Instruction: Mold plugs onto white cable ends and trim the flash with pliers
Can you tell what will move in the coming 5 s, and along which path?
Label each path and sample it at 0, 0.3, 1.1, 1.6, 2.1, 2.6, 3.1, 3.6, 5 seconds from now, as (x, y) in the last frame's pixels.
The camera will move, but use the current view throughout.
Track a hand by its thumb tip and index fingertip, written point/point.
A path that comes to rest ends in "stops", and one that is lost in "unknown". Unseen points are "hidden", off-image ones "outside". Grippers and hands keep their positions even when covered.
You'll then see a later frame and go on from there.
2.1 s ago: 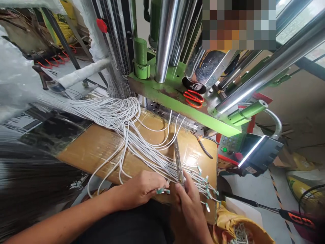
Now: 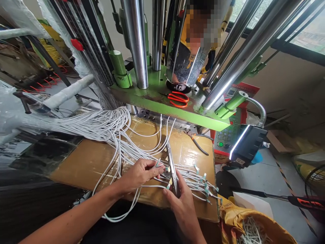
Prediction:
metal plug-holder bar: (172, 168) (172, 170) (172, 169) (172, 171) (173, 171) (173, 170) (181, 169) stops
bunch of white cables with green-tipped connectors: (153, 173) (153, 175) (155, 182) (155, 182) (155, 171) (157, 174) (163, 163) (164, 166) (166, 171)
bunch of white cables with molded plugs: (166, 127) (166, 127) (166, 127) (166, 127) (166, 127) (166, 127) (166, 127) (166, 127) (165, 116)
left hand: (163, 170)/(162, 177) (162, 175)/(166, 175) (154, 179)/(167, 179) (155, 179)/(168, 179) (158, 162)/(160, 159) (158, 167)/(167, 168) (169, 157)/(172, 151) (169, 157)/(174, 159) (166, 119)/(166, 119)
right hand: (166, 188)/(174, 167) (166, 188)/(174, 168) (167, 189)/(175, 169) (166, 189)/(174, 167) (166, 189)/(174, 168) (166, 189)/(174, 168) (178, 192)/(182, 170) (179, 191)/(183, 170) (202, 148)/(204, 144)

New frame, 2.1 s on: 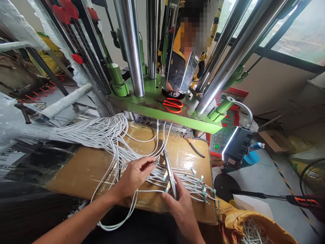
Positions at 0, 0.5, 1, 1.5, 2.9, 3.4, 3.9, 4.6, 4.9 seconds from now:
metal plug-holder bar: (170, 174) (170, 174) (178, 171) stops
metal plug-holder bar: hidden hidden hidden (171, 115) (171, 115) (171, 115) (177, 125) (188, 143) (189, 144)
bunch of white cables with green-tipped connectors: (152, 176) (155, 179) (160, 167) (161, 171) (164, 177) stops
bunch of white cables with molded plugs: (163, 132) (163, 132) (163, 132) (163, 132) (153, 115) (154, 116) (148, 109) (185, 143) (184, 148)
left hand: (155, 166)/(157, 163) (156, 171)/(164, 172) (166, 160)/(168, 154) (166, 161)/(171, 163) (162, 124)/(162, 123) (159, 125)/(159, 120) (153, 116)/(156, 118) (170, 141)/(168, 150) (170, 146)/(167, 156)
right hand: (164, 192)/(171, 172) (164, 193)/(171, 171) (175, 195)/(179, 173) (176, 194)/(180, 173) (197, 150)/(199, 146) (188, 144)/(188, 151) unknown

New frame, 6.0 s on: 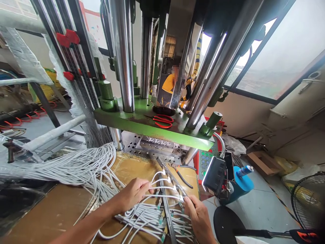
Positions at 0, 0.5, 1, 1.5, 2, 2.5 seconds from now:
bunch of white cables with molded plugs: (160, 187) (147, 204) (139, 197) (137, 198) (140, 197) (117, 158)
left hand: (153, 185)/(150, 198) (137, 206)/(134, 222) (130, 203)/(140, 195) (130, 207)/(138, 197) (131, 205)/(138, 207) (116, 176)/(117, 170)
right hand: (186, 198)/(186, 209) (175, 188)/(172, 184) (146, 217)/(140, 207) (145, 209)/(149, 192) (149, 207)/(149, 188) (156, 192)/(146, 183)

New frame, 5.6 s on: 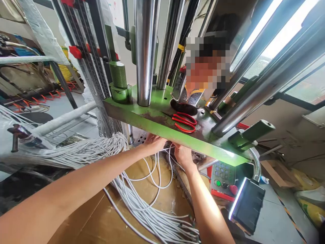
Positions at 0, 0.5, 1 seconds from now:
right hand: (179, 146)/(175, 145) (185, 150)/(179, 145) (173, 145)/(168, 139)

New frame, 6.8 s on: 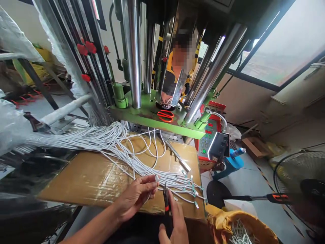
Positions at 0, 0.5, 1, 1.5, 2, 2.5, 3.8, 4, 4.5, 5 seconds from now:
black and orange cutting pliers: (167, 207) (164, 207) (164, 207) (161, 214) (162, 225) (162, 227) (159, 229) (159, 229) (158, 230) (154, 221)
single white cable with molded plug: (156, 179) (152, 178) (151, 181) (154, 192) (153, 198) (155, 203) (152, 205) (153, 205) (151, 206) (147, 202)
left hand: (158, 184)/(158, 179) (150, 183)/(153, 176) (153, 185)/(150, 180) (156, 196)/(155, 199) (154, 200)/(155, 207) (156, 205)/(161, 206) (153, 207)/(158, 210) (153, 207)/(159, 209) (151, 207)/(157, 209) (148, 196)/(149, 202)
right hand: (164, 231)/(168, 193) (160, 231)/(162, 195) (163, 231)/(164, 194) (166, 241)/(164, 199) (163, 239)/(158, 215) (166, 241)/(164, 207) outside/(159, 211) outside/(157, 212) outside/(150, 216) (154, 231)/(152, 207)

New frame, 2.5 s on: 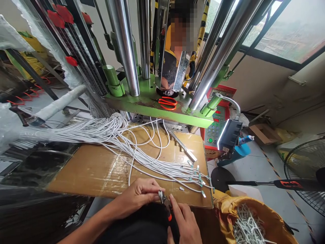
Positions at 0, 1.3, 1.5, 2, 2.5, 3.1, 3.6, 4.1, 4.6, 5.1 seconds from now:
black and orange cutting pliers: (170, 215) (167, 217) (166, 217) (165, 218) (160, 211) (164, 211) (163, 213) (164, 213) (167, 212) (166, 216)
single white cable with molded plug: (160, 195) (158, 197) (159, 197) (157, 198) (152, 194) (155, 189) stops
left hand: (162, 197)/(168, 197) (159, 199)/(165, 201) (159, 199)/(165, 200) (157, 200)/(163, 201) (153, 189)/(154, 194) (153, 189)/(154, 178) (153, 191)/(159, 190) (154, 191)/(159, 192) (155, 190)/(160, 189) (153, 194)/(160, 191)
right hand: (173, 227)/(171, 196) (171, 238)/(165, 200) (170, 236)/(164, 201) (164, 238)/(157, 206) (162, 220)/(158, 198) (168, 228)/(166, 193) (167, 220)/(167, 193) (168, 219)/(164, 197) (171, 229)/(165, 198) (172, 240)/(157, 209)

